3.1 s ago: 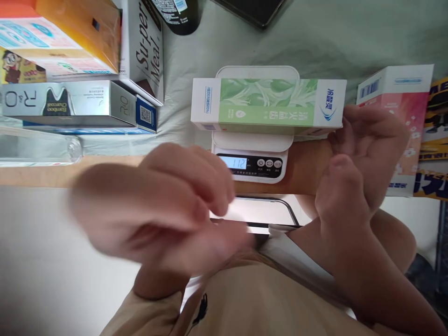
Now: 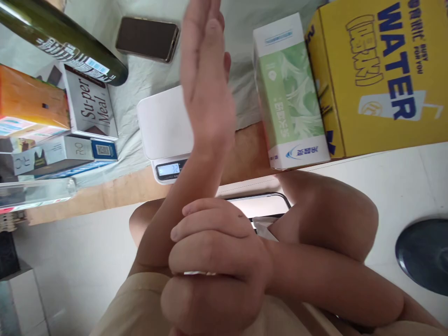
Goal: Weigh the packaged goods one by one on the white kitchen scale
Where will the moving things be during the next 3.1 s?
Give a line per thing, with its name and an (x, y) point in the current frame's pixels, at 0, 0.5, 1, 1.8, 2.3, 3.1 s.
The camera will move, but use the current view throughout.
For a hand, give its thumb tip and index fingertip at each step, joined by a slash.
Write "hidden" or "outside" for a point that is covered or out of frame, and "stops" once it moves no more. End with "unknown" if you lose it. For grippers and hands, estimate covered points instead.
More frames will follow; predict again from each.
silver and black R&O toothpaste box: (55, 154) (55, 154) (44, 168) (65, 165) (168, 127) (163, 128)
left hand: (188, 45)/outside outside (15, 202)/(2, 204) outside (76, 153)/(104, 136) (48, 160)/(52, 165)
right hand: (179, 330)/(190, 289) (115, 225)/(105, 222) (66, 171)/(52, 160) (115, 189)/(101, 161) (185, 144)/(183, 107) (195, 150)/(198, 107)

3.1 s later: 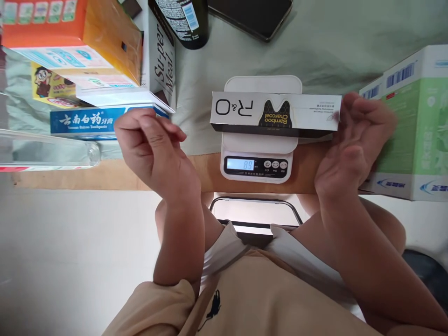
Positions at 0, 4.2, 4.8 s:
left hand: (141, 115)/(152, 124) outside/(25, 198) outside/(12, 209)
right hand: (342, 151)/(353, 104) (155, 169)/(141, 150) (145, 146)/(142, 133)

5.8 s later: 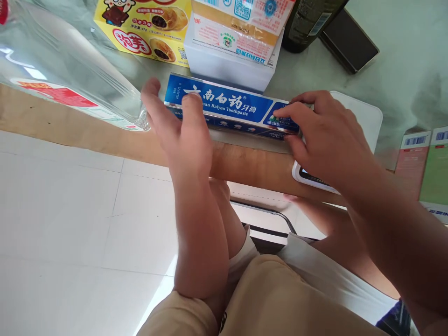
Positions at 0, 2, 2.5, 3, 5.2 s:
blue Yunnan Baiyao toothpaste box: (231, 107) (368, 123) (368, 123) (367, 121) hidden
left hand: (182, 102)/(160, 83) (297, 137)/(308, 133) (285, 108)/(306, 104) (291, 111)/(309, 96) unknown
right hand: (289, 136)/(276, 113) (393, 195)/(404, 170) (406, 199)/(431, 177) (425, 183)/outside (421, 250)/(418, 223)

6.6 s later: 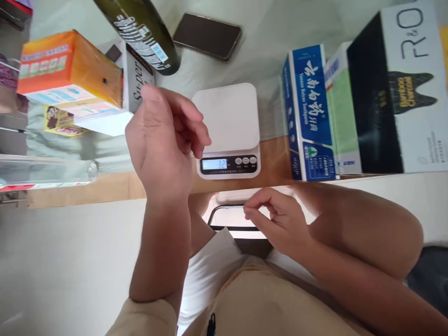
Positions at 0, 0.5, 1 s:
left hand: (153, 81)/(198, 126) (58, 138)/(91, 150) outside/(60, 167)
right hand: (246, 208)/(245, 211) (119, 152)/(92, 110) unknown

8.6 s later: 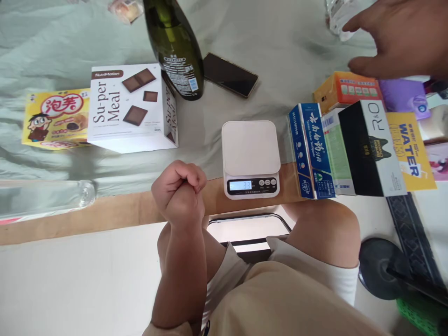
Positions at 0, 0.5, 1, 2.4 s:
white Super Meal box: (132, 107) (132, 107) (132, 107) (257, 126)
left hand: (194, 193)/(194, 190) (152, 200)/(143, 198) (123, 202)/(104, 210) (172, 241)/(197, 188)
right hand: (360, 23)/(336, 50) (152, 151)/(122, 122) (172, 179)/(140, 140) (293, 210)/(325, 132)

